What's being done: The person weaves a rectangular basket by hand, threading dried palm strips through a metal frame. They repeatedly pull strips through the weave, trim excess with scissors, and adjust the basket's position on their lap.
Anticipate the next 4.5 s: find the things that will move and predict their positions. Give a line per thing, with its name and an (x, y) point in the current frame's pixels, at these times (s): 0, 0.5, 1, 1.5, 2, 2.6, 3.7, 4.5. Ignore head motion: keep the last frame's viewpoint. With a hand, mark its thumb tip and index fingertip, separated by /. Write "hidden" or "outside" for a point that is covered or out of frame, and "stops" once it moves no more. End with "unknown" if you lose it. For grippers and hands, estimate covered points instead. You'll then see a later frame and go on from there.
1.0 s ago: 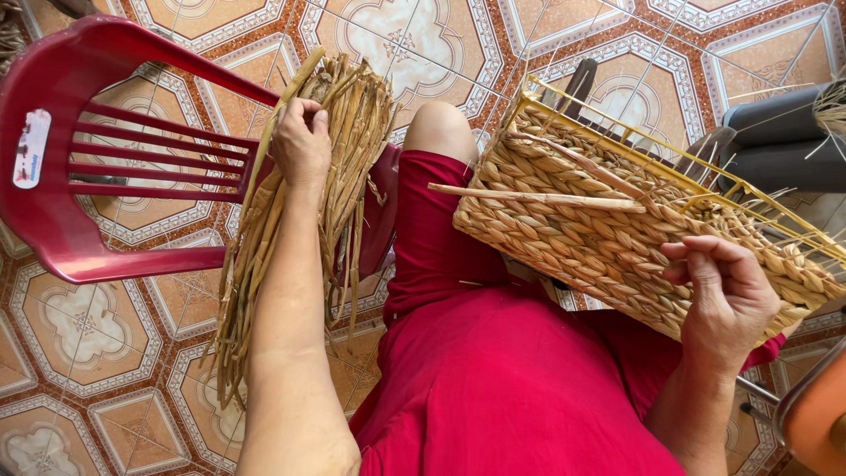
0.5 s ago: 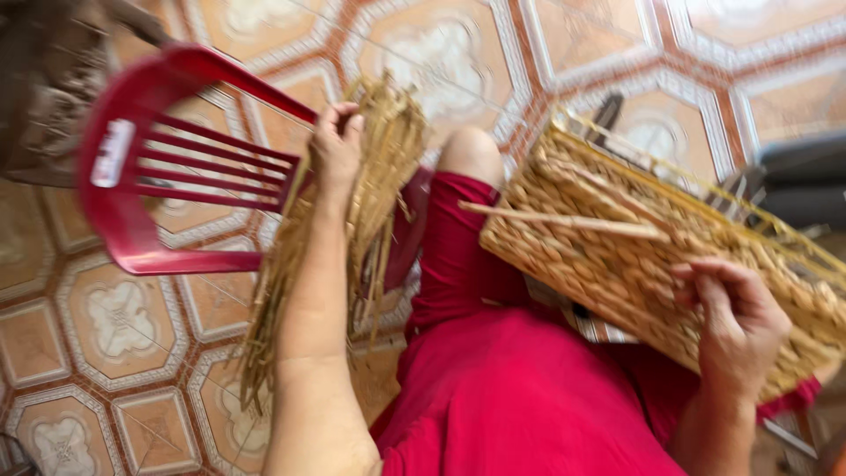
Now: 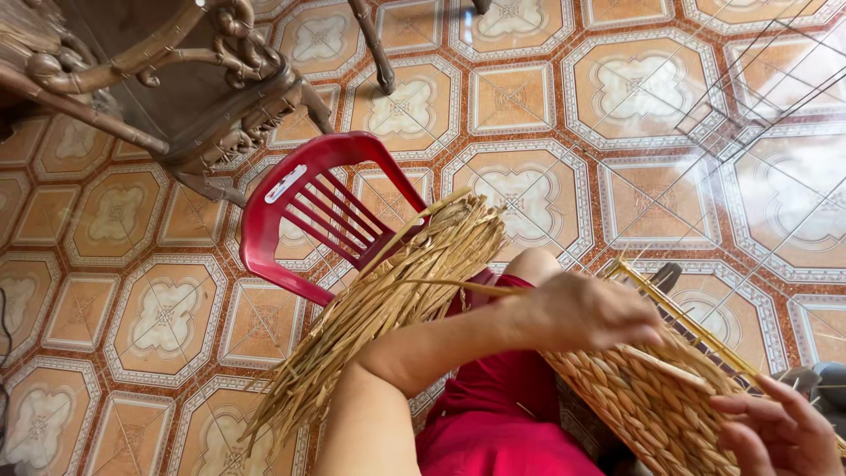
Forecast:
woven rectangular basket with yellow metal frame: (654, 377) (682, 397) (737, 447) stops
long dried palm strip: (456, 284) (501, 259) (532, 300) (541, 309) (545, 307) (538, 314) (519, 319) (531, 314)
left hand: (651, 340)/(651, 329) (642, 350)/(654, 340) (685, 436)/(712, 419) (717, 401)/(719, 391) (700, 410)/(705, 394) (673, 410)/(717, 388) (692, 386)/(682, 377) (644, 378)/(687, 365)
right hand: (738, 417)/(756, 390) (788, 430)/(799, 422) (700, 450)/(706, 445) (731, 415)/(748, 407) (712, 440)/(726, 442) (731, 393)/(739, 397) (721, 393)/(729, 388) (729, 387)/(731, 381)

